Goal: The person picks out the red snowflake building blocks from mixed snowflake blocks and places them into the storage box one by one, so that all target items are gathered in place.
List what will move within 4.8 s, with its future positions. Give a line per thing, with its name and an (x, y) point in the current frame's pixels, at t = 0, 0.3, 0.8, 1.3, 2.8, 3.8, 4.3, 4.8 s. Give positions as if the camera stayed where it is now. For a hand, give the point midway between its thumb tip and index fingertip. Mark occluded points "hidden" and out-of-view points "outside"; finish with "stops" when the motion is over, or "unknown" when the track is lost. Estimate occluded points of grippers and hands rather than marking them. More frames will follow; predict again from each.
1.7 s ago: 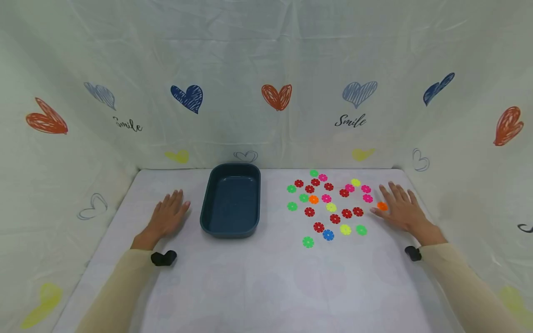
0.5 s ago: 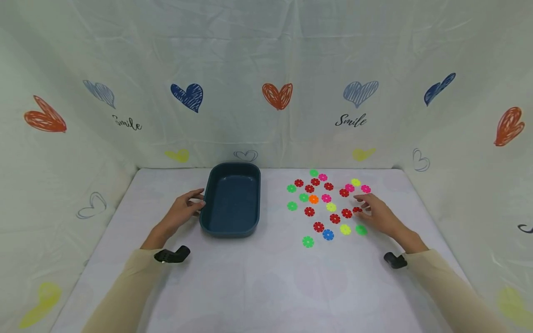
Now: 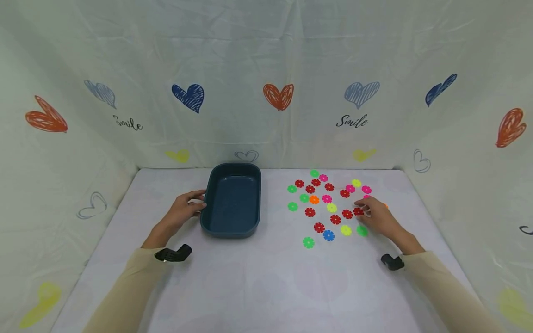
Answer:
red snowflake block: (358, 212) (358, 212) (358, 212) (359, 211) (357, 206) (301, 198) (273, 192) (255, 186)
right hand: (355, 213) (355, 214) (356, 213) (357, 214) (356, 206) (302, 197) (272, 191) (253, 185)

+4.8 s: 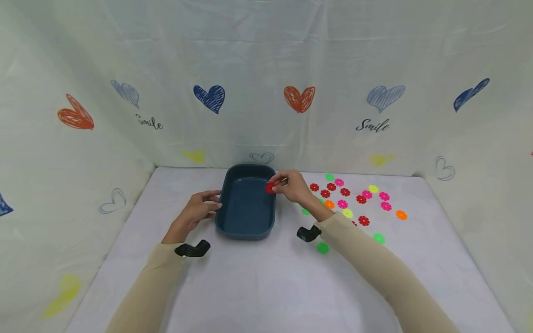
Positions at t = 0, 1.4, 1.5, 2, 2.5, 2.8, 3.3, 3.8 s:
red snowflake block: (271, 188) (244, 181) (243, 181) (240, 185) stops
right hand: (269, 187) (242, 180) (241, 181) (237, 186) (239, 186) (240, 186) (244, 181) (264, 180)

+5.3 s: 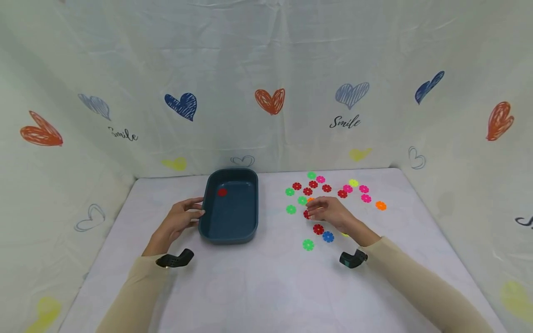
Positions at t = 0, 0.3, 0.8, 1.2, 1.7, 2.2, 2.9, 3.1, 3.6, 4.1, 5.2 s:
red snowflake block: (318, 229) (318, 229) (318, 229) (318, 229) (318, 229) (317, 229) (318, 232) (318, 232) (311, 224) (300, 215) (264, 203)
right hand: (307, 213) (310, 218) (316, 220) (317, 223) (313, 230) (313, 232) (316, 233) (315, 233) (310, 222) (300, 214) (264, 202)

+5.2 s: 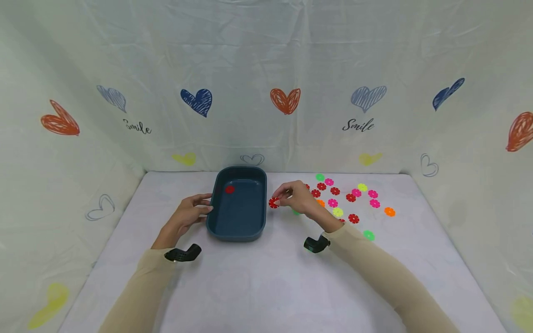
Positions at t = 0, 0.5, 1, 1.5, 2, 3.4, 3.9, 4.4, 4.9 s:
red snowflake block: (273, 203) (257, 199) (244, 196) (235, 193) (231, 190) (228, 192) (228, 195) (228, 197) (228, 199)
right hand: (273, 202) (255, 198) (242, 194) (233, 191) (229, 189) (226, 190) (226, 193) stops

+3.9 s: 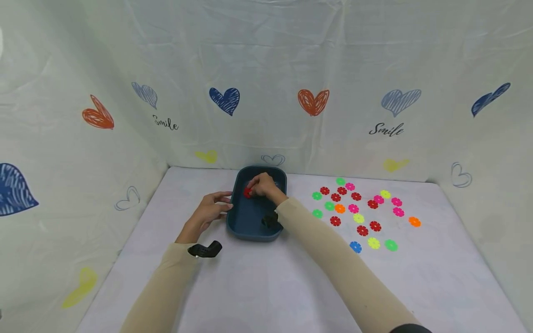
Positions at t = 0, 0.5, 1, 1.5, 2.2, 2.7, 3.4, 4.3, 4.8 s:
right hand: (246, 192) (247, 193) (246, 194) (252, 191) (285, 190) (307, 194) (331, 209) (335, 219) (333, 221)

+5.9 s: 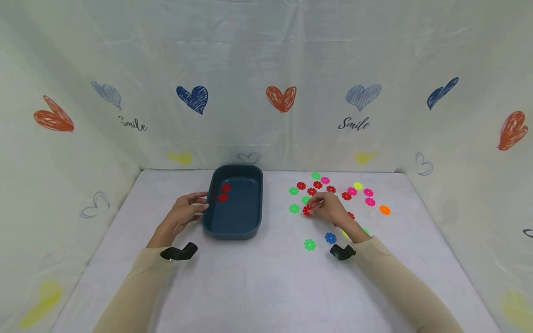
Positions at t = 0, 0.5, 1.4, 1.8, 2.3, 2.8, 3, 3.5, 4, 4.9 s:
red snowflake block: (307, 211) (289, 200) (251, 195) (235, 196) (226, 197) (223, 198) (223, 198) (220, 201) (221, 204) (221, 208)
right hand: (309, 210) (289, 200) (249, 194) (234, 195) (224, 196) (222, 197) (221, 197) (219, 201) (218, 203) (222, 200)

